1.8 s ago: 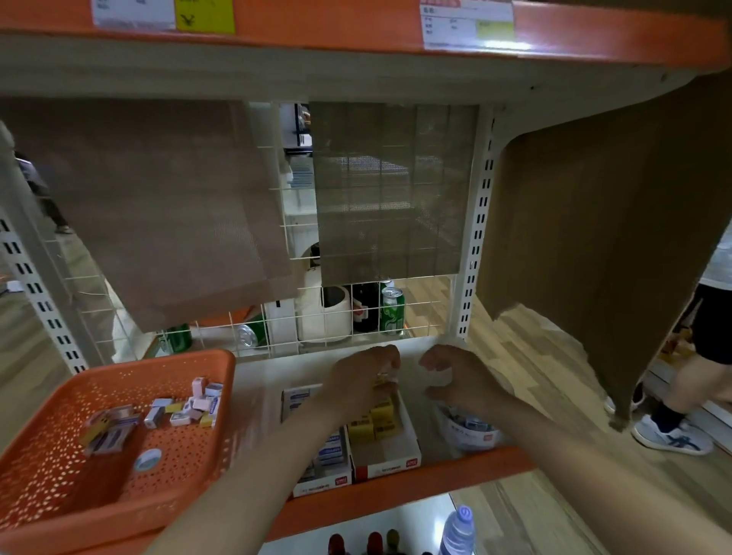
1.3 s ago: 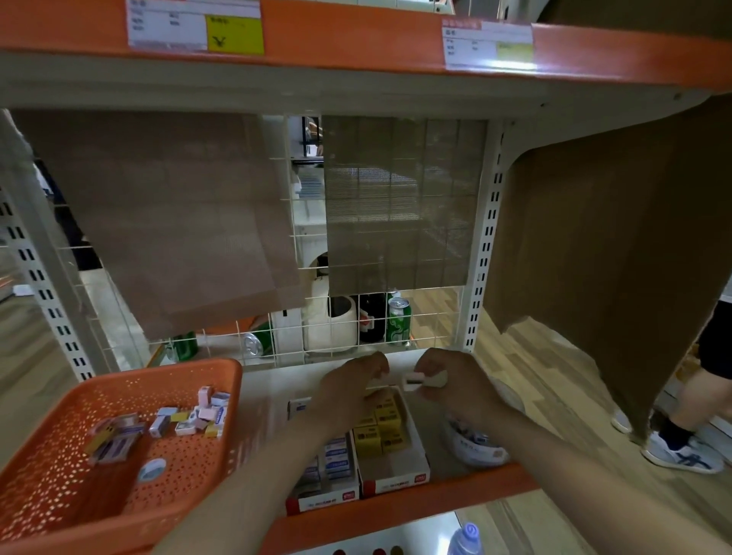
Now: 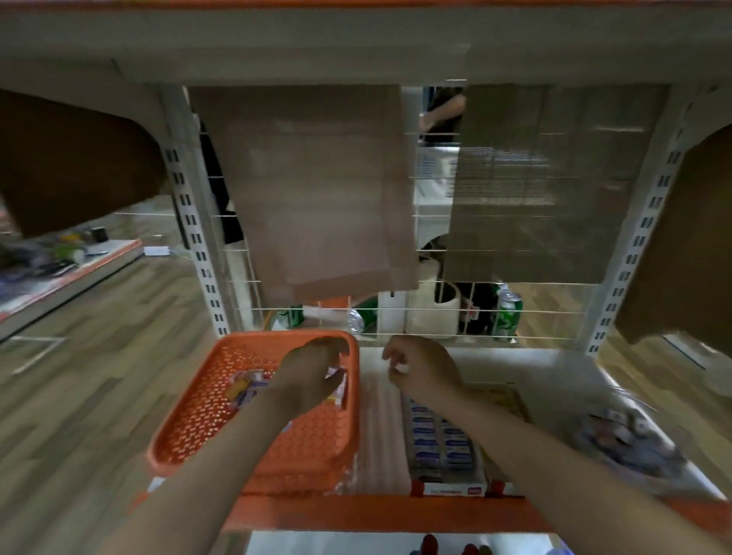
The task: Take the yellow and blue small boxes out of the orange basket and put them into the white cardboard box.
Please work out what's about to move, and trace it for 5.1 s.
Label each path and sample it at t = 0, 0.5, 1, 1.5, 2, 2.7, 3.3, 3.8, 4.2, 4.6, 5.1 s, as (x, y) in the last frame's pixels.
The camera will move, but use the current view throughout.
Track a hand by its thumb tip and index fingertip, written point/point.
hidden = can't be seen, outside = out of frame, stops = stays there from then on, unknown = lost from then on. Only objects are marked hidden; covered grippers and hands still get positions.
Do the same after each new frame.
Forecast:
small blue and white box: hidden hidden hidden hidden (315, 362) (412, 366) (453, 421) (427, 468) stops
small blue and white box: hidden hidden hidden hidden hidden (326, 375) (390, 393) (387, 392) (388, 398) (396, 402) (414, 396)
left hand: (342, 364)/(352, 346) (271, 371)/(278, 354) (261, 381)/(267, 364) (261, 381)/(265, 380) (279, 397)/(271, 396) (325, 373)/(329, 362) (383, 392)/(392, 376) (381, 391)/(391, 378) (383, 396)/(391, 381) (390, 403)/(411, 356) (418, 401)/(423, 346)
right hand: (390, 367)/(383, 359) (324, 365)/(323, 370) (327, 362)/(327, 362) (330, 358)/(322, 340) (329, 358)/(319, 354) (423, 370)/(409, 358) (450, 429)/(441, 411) (428, 468)/(419, 459) (422, 464)/(419, 467) (406, 422)/(414, 394) (415, 397)/(424, 390)

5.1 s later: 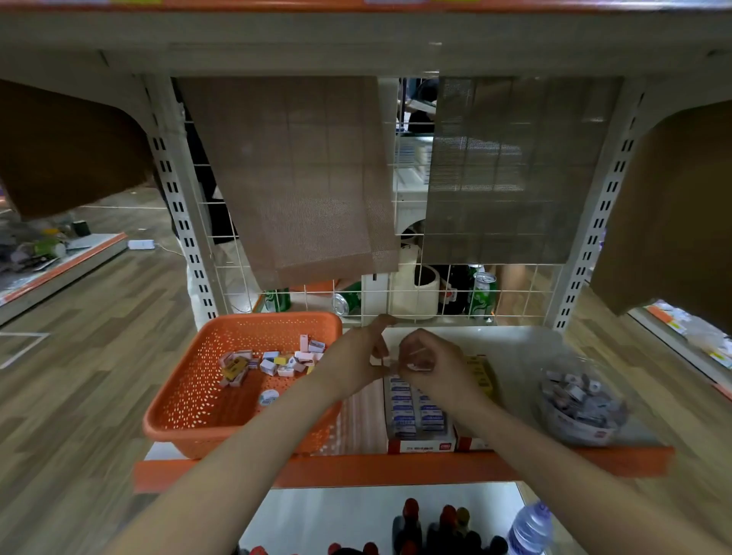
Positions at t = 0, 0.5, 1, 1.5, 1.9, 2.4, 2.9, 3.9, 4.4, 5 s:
small blue and white box: (389, 362) (408, 421) (402, 429) stops
small blue and white box: hidden hidden hidden hidden hidden hidden hidden (289, 400) (326, 343) (439, 394)
small yellow box: (280, 360) (280, 360) (280, 360) (280, 360) (280, 360) (280, 360) (280, 360) (287, 358) (291, 356) (383, 370)
left hand: (394, 368)/(398, 319) (368, 364)/(381, 332) (374, 365)/(385, 344) (347, 346)/(352, 336) (286, 347)/(291, 341) (251, 356)/(252, 354) (255, 356)/(260, 351) (282, 357)/(279, 351) (287, 364)/(296, 352) (377, 377)/(391, 362)
right hand: (391, 364)/(399, 357) (407, 427)/(403, 413) (403, 428)/(404, 424) (387, 352)/(390, 353) (321, 345)/(316, 342) (309, 356)/(307, 351) (306, 375)/(302, 369) (298, 385)/(295, 377) (334, 339)/(327, 339) (440, 398)/(438, 395)

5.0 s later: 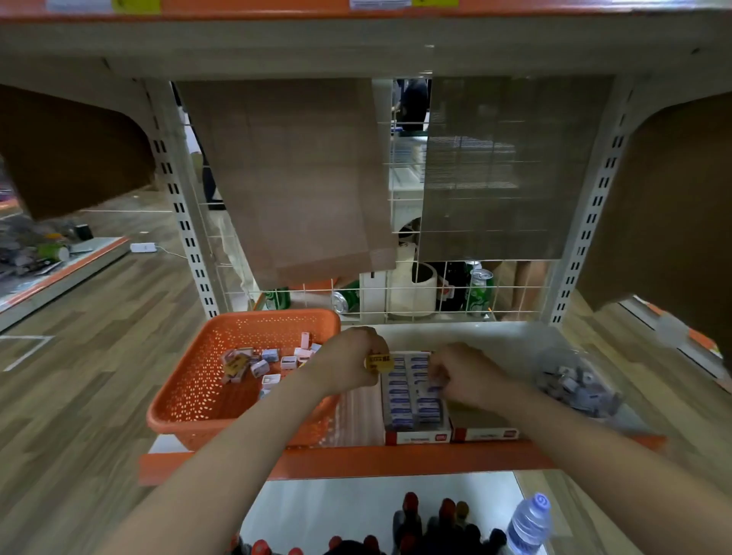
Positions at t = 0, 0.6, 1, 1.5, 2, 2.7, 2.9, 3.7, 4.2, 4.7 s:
small blue and white box: (435, 386) (426, 414) (423, 419) (425, 416) (430, 417) stops
small yellow box: (380, 363) (388, 374) (389, 375) (385, 374) (416, 367) (495, 378) (485, 390) (477, 390) stops
left hand: (374, 370)/(387, 356) (387, 382)/(395, 362) (387, 382)/(396, 362) (387, 380)/(397, 356) (420, 375)/(428, 321) (449, 382)/(456, 356) (459, 403)/(462, 376) (457, 425)/(456, 411) (445, 410)/(455, 380) (277, 348)/(278, 349)
right hand: (436, 390)/(433, 387) (435, 411)/(429, 413) (430, 408)/(423, 410) (416, 408)/(417, 409) (419, 368)/(419, 362) (497, 385)/(487, 372) (489, 386)/(477, 376) (486, 391)/(474, 386) (479, 388)/(476, 390) (324, 356)/(318, 351)

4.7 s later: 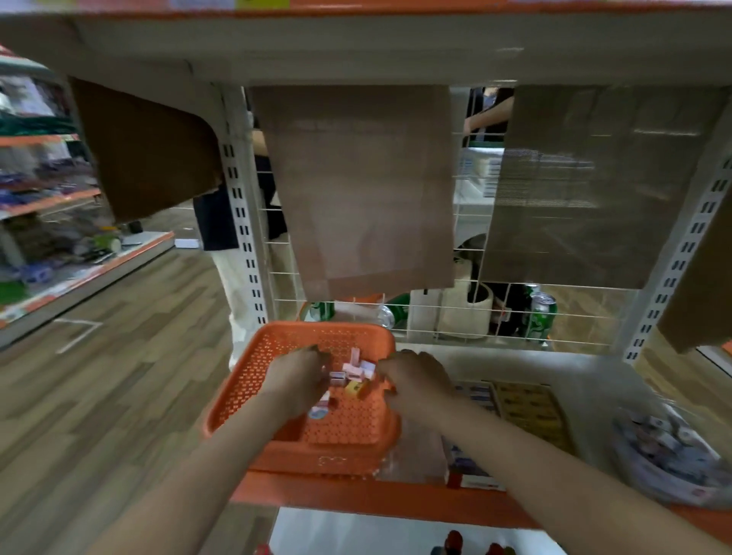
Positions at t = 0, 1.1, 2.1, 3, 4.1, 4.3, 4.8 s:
small white eraser box with dark print: (323, 398) (333, 385) (371, 371) (701, 419) hidden hidden hidden
small white eraser box with dark print: hidden (307, 379) (331, 374) (550, 398) (660, 405) (708, 418) hidden
left hand: (334, 367)/(334, 367) (306, 372)/(313, 369) (334, 374)/(334, 369) (569, 396)/(567, 376) (543, 395)/(542, 377) (526, 396)/(525, 385) (508, 380)/(508, 366)
right hand: (385, 380)/(377, 374) (329, 392)/(319, 381) (379, 373)/(361, 359) (706, 429)/(684, 405) (666, 420)/(658, 409) (713, 437)/(712, 426) (637, 402)/(626, 388)

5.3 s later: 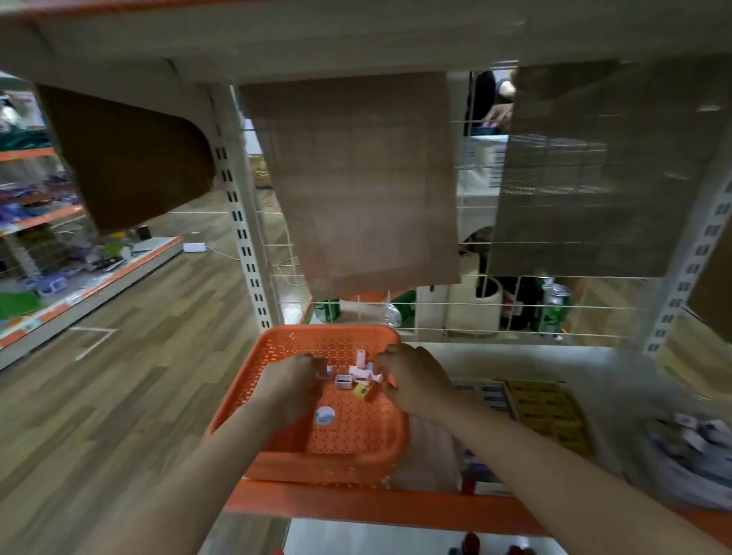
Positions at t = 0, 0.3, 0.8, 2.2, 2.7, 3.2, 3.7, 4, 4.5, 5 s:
small yellow box: (363, 390) (363, 390) hidden (466, 364) (594, 408) (575, 432) (573, 433) (577, 433) (581, 441) (587, 449)
small yellow box: hidden hidden hidden (373, 361) (490, 385) (490, 395) (492, 398) (496, 401) (542, 411) (591, 380)
left hand: (327, 375)/(330, 369) (302, 377)/(313, 370) (295, 385)/(308, 363) (368, 355)/(370, 350) (479, 376)/(482, 360) (483, 389)/(485, 378) (487, 396)/(488, 386) (490, 398)/(492, 390) (514, 405)/(521, 352) (520, 410)/(525, 366)
right hand: (386, 377)/(373, 367) (365, 374)/(355, 374) (362, 375)/(353, 372) (462, 377)/(463, 356) (587, 415)/(598, 398) (575, 438)/(561, 418) (573, 429)/(562, 421) (572, 429)/(562, 422) (519, 428)/(515, 400) (568, 373)/(584, 368)

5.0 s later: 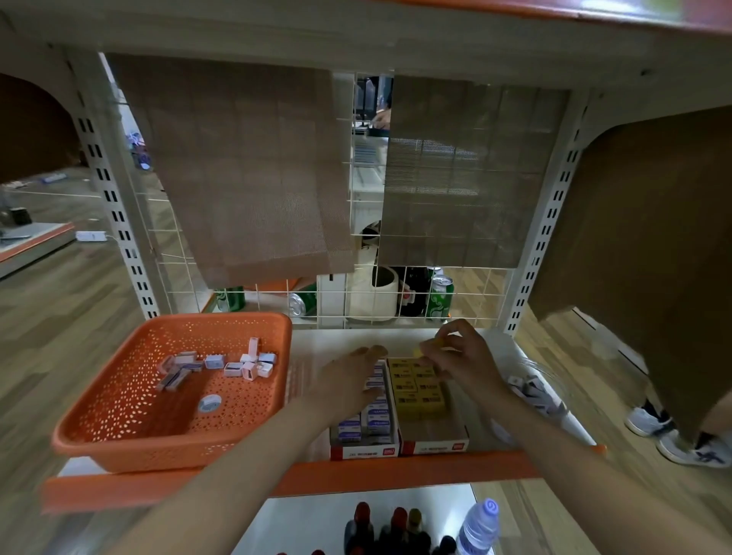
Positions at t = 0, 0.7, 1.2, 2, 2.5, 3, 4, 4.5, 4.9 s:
small yellow box: (430, 348) (430, 394) (412, 416) (407, 415) hidden hidden hidden hidden hidden
small white eraser box with dark print: hidden hidden hidden hidden hidden hidden (255, 346) (260, 334) (335, 328)
small white and blue box: (215, 362) (215, 362) (215, 362) (215, 362) (215, 362) (215, 362) hidden hidden (280, 337)
left hand: (383, 379)/(391, 341) (377, 382)/(387, 359) (364, 375)/(374, 360) (361, 376)/(371, 363) (336, 363)/(344, 351) (187, 362)/(195, 354) (235, 362)/(246, 346) (224, 350)/(227, 351) (283, 332)/(279, 332)
right hand: (422, 345)/(434, 340) (425, 400)/(445, 410) (409, 418)/(406, 417) (409, 420)/(399, 418) (383, 376)/(394, 387) (254, 356)/(239, 354) (260, 338)/(251, 338) (266, 331)/(250, 322) (338, 333)/(329, 328)

